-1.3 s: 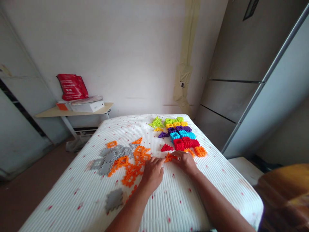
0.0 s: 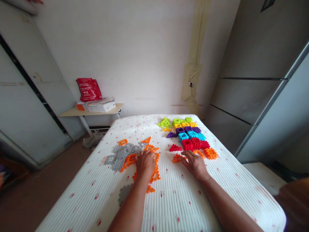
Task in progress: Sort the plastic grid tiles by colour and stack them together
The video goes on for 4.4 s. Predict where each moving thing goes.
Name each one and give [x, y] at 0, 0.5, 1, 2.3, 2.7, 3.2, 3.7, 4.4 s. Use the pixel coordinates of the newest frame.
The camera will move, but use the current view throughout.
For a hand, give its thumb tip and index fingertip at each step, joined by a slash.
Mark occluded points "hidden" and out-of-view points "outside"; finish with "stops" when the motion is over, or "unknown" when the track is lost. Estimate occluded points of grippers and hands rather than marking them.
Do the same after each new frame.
orange triangular grid tile: [152, 149] [151, 150] [170, 155] [179, 157] stops
left hand: [152, 158]/[155, 156] [148, 157]/[153, 156] [163, 158]/[166, 159] [171, 165]/[176, 153] [172, 162]/[175, 156] [171, 160]/[175, 156] [157, 158]/[154, 158] [155, 160]/[154, 159]
right hand: [181, 158]/[180, 155] [183, 156]/[182, 154] [180, 159]/[177, 155] [185, 159]/[182, 156] [184, 160]/[181, 155] [183, 160]/[181, 157] [183, 158]/[182, 154] [177, 165]/[178, 165]

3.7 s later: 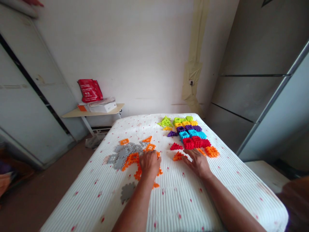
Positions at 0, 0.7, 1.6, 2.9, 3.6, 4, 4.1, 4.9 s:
orange square grid tile: [154, 155] [155, 155] [173, 156] [177, 159] [213, 149] [213, 150] stops
left hand: [158, 157]/[155, 156] [156, 158]/[155, 157] [169, 160]/[171, 148] [174, 157]/[168, 149] [170, 154]/[165, 147] [169, 154]/[165, 147] [169, 154]/[165, 147] [128, 164]/[136, 153]
right hand: [183, 156]/[183, 152] [178, 163]/[179, 163] [182, 159]/[178, 153] [176, 166]/[176, 155] [213, 150]/[215, 149] [212, 151]/[214, 150] [212, 151]/[214, 150] [209, 149]/[209, 147]

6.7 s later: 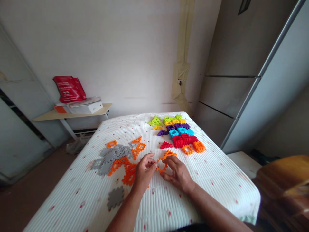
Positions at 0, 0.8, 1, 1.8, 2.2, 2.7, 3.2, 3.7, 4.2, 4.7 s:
orange square grid tile: [162, 166] [187, 148] stops
orange square grid tile: [141, 147] [141, 147] [141, 147] [141, 147] [141, 147] [140, 143] [156, 148] [160, 153] [186, 148] [200, 145]
left hand: [157, 164]/[155, 155] [155, 161]/[153, 154] [155, 161]/[153, 154] [131, 154]/[134, 152] [142, 150]/[142, 150] [140, 144]/[142, 147] [155, 154]/[155, 153] [156, 153]/[157, 157] [152, 152]/[154, 152] [152, 152]/[154, 153]
right hand: [163, 174]/[162, 164] [189, 152]/[190, 152] [188, 152]/[190, 152] [180, 156]/[179, 158] [180, 157]/[181, 163] [180, 156]/[181, 162] [164, 159]/[166, 147] [162, 161]/[161, 150] [183, 149]/[184, 143] [200, 147]/[202, 146]

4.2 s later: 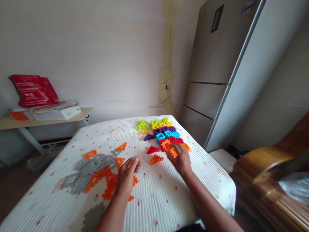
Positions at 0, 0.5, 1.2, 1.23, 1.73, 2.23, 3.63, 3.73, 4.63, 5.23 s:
orange square grid tile: [172, 151] [185, 147] [184, 148] [184, 148] [182, 150] [182, 148] [185, 147] [185, 147] hidden hidden
orange square grid tile: [90, 154] [90, 154] [90, 154] [90, 154] [88, 149] [93, 145] [143, 165] [144, 166] [185, 146] [184, 147]
left hand: [138, 159]/[140, 158] [138, 159]/[140, 159] [136, 159]/[138, 160] [135, 159]/[137, 160] [96, 152]/[95, 148] [100, 147]/[96, 145] [138, 165]/[139, 154] stops
right hand: [169, 152]/[170, 146] [186, 149]/[187, 148] [184, 148]/[186, 144] [184, 148]/[186, 144] [181, 150]/[180, 147] [181, 149]/[179, 147] [140, 178]/[143, 160] [140, 177]/[143, 161] [184, 147]/[185, 144] [184, 148]/[185, 145]

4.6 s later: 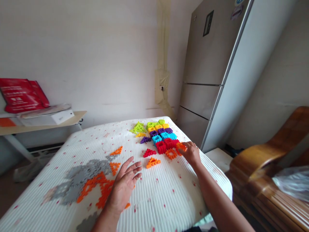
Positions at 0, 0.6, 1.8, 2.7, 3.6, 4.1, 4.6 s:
grey solid square tile: [87, 224] [87, 224] outside [90, 212] [85, 212] stops
orange square grid tile: [103, 200] [103, 200] [103, 200] [103, 200] [105, 193] [118, 185] [130, 190]
left hand: [132, 169]/[132, 158] [131, 169]/[132, 158] outside [85, 223]/[96, 199] [81, 221]/[90, 198] [80, 221]/[88, 200] [80, 219]/[88, 200]
right hand: [181, 149]/[182, 145] [181, 150]/[181, 146] [155, 191]/[150, 191] [123, 195]/[124, 198] [112, 193]/[114, 192] [124, 176]/[125, 181] [135, 181]/[138, 180]

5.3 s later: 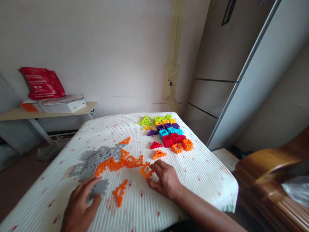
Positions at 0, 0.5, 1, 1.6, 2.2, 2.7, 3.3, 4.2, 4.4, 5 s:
orange square grid tile: [147, 171] [189, 141] [188, 144] [185, 146] [187, 143] stops
orange triangular grid tile: [109, 164] [109, 164] [109, 164] [109, 164] [109, 164] [110, 164] [128, 154] [143, 164] [143, 165] [158, 154]
left hand: [97, 192]/[99, 180] [98, 190]/[100, 180] [98, 190]/[100, 180] [90, 189]/[96, 178] [103, 169]/[109, 162] [104, 164]/[109, 161] [130, 157]/[128, 149] [137, 162]/[136, 162] [136, 161]/[135, 161] [139, 163]/[140, 162]
right hand: [149, 180]/[150, 171] [190, 142]/[191, 139] [188, 144]/[190, 142] [182, 144]/[182, 141] [157, 159]/[155, 159] [152, 169]/[150, 170] [150, 164]/[147, 161] [146, 163]/[144, 158] [143, 170]/[143, 162] [163, 152]/[160, 150]

